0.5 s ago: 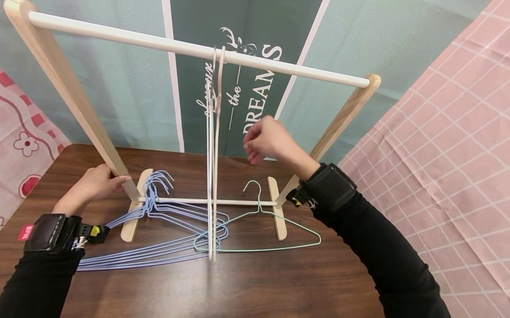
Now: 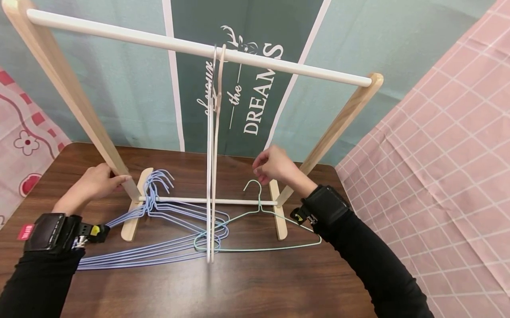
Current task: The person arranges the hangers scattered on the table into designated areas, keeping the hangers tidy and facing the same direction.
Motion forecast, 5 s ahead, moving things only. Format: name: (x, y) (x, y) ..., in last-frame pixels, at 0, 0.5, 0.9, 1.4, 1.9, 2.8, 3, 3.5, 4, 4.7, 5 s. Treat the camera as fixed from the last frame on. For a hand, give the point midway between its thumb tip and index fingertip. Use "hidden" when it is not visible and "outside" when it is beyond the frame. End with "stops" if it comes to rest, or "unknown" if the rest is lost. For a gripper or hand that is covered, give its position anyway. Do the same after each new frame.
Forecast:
mint green hanger: (258, 228) (258, 228) (258, 228) (260, 228) (259, 229) (261, 229) (262, 230) (265, 233) (268, 237) (272, 226) (271, 218)
right hand: (259, 171) (264, 195) (268, 204) (268, 207) (268, 209) (271, 213) (273, 213) (277, 218) (276, 224) (280, 215) (281, 208)

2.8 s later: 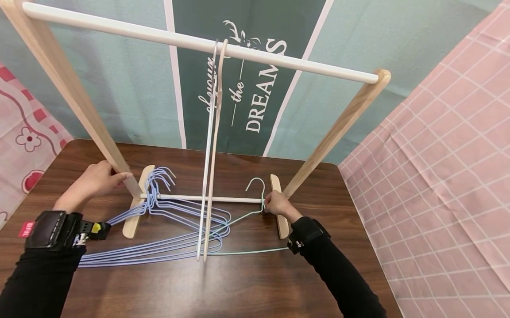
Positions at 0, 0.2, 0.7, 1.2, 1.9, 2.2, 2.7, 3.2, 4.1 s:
mint green hanger: (262, 229) (264, 230) (267, 233) (269, 237) (274, 226) (273, 218) (271, 208) (272, 203) (266, 197)
right hand: (272, 212) (275, 212) (279, 217) (278, 223) (282, 215) (283, 207) (285, 195) (284, 187) (272, 180)

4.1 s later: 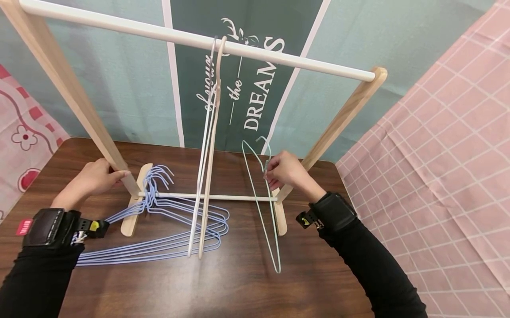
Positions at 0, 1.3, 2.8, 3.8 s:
mint green hanger: (265, 194) (254, 183) (256, 158) (250, 135)
right hand: (270, 178) (265, 165) (265, 135) (261, 107)

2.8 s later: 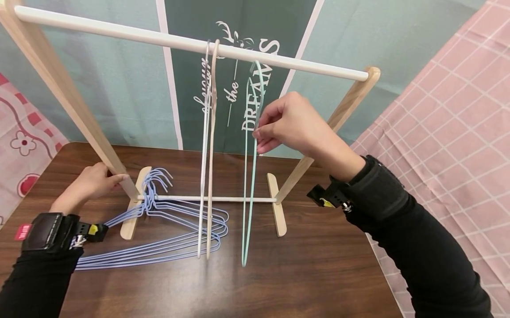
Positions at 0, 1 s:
mint green hanger: (251, 159) (245, 136)
right hand: (260, 136) (255, 109)

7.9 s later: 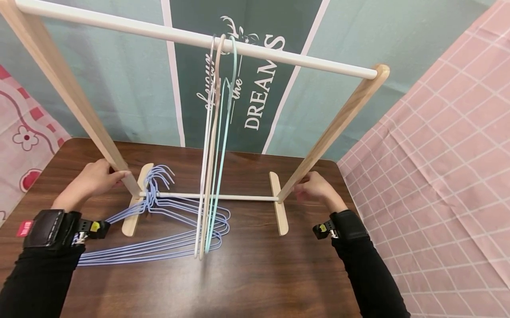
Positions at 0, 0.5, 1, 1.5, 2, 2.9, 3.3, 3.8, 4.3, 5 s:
left hand: (126, 174) (127, 174) (126, 175) (126, 175) (126, 176) (133, 210) (138, 214) stops

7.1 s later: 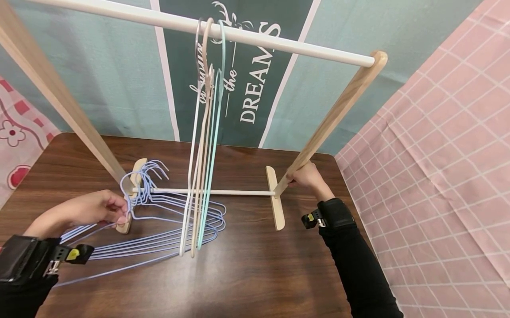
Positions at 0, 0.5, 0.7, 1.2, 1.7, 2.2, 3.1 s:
blue wire hanger: (128, 239) (126, 235) (123, 230) (119, 220) (118, 213) (117, 210) (125, 189)
left hand: (123, 223) (123, 220) (121, 216) (117, 204) (122, 195) (124, 190) (125, 175)

